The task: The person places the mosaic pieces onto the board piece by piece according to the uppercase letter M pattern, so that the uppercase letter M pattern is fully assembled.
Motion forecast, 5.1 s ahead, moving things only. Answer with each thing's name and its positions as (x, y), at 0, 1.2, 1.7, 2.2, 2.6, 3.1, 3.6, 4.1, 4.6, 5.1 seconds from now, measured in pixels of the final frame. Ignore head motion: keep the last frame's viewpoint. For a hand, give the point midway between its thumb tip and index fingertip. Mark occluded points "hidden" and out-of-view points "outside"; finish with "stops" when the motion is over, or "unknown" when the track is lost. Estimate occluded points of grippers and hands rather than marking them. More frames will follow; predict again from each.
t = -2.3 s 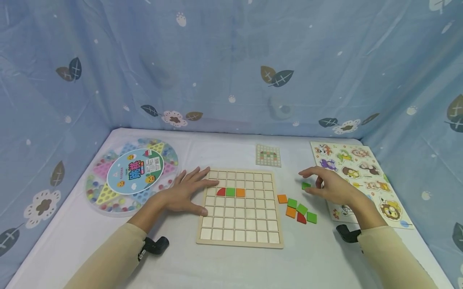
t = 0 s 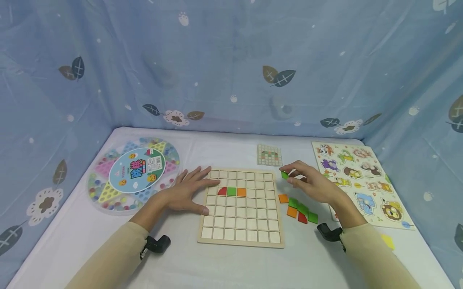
green square mosaic tile: (285, 174) (259, 185) (252, 186) (251, 189) stops
right hand: (287, 177) (259, 186) (252, 188) (250, 190) (249, 191) (249, 192) (251, 192) (257, 187) (267, 192) (282, 198)

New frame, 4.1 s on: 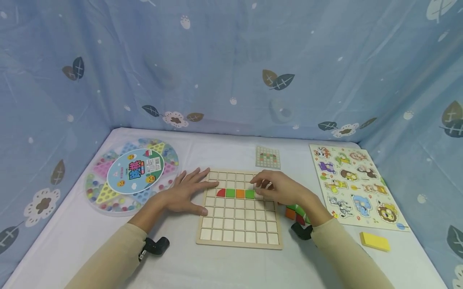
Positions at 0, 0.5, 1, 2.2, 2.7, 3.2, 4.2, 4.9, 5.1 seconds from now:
red quarter-circle mosaic tile: (300, 219) (300, 219) (300, 219) (300, 219) (300, 219) (299, 219) (293, 208) (281, 198) (277, 197)
right hand: (256, 189) (266, 193) (281, 199) (298, 216) (298, 218) (296, 220) (293, 210) (283, 202) (279, 200)

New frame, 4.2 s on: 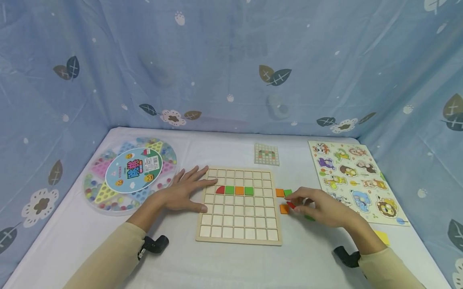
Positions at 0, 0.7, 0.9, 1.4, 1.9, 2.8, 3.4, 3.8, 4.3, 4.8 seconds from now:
red quarter-circle mosaic tile: (292, 205) (279, 195) (275, 194) (267, 190) (261, 190) stops
right hand: (292, 207) (282, 199) (277, 197) (267, 193) (261, 192) (258, 193) (259, 194) (259, 193) (256, 194) (265, 192)

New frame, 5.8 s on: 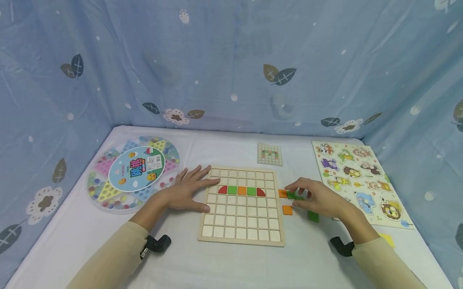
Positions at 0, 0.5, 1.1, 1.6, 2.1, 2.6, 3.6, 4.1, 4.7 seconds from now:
green square mosaic tile: hidden (300, 201) (301, 202) (299, 194) (290, 191) (275, 188) (251, 188) (239, 190) (227, 192)
right hand: (291, 199) (299, 202) (300, 201) (301, 196) (293, 192) (276, 191) (251, 189) (239, 190) (225, 194)

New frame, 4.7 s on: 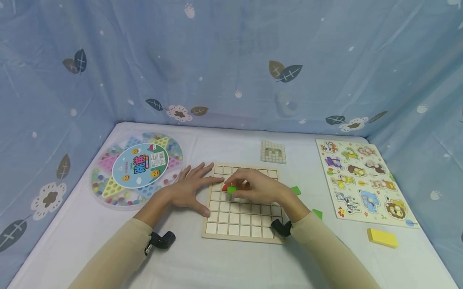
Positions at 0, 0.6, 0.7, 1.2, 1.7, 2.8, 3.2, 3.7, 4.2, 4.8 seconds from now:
right hand: (229, 192) (223, 195) (223, 195) (224, 195) (223, 195) (246, 195) (258, 197) (273, 201) (283, 204) (286, 207)

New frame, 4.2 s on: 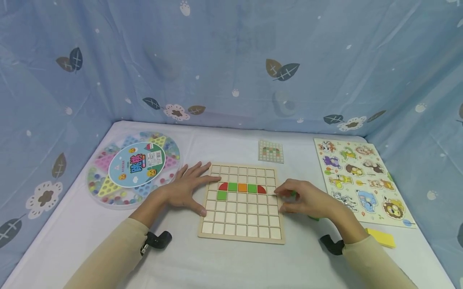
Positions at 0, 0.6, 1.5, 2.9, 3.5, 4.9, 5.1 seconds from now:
orange square mosaic tile: (288, 207) (287, 206) (288, 204) (279, 195) (270, 193) (232, 194) (227, 196)
right hand: (279, 204) (283, 207) (284, 204) (280, 198) (270, 196) (231, 198) (226, 199)

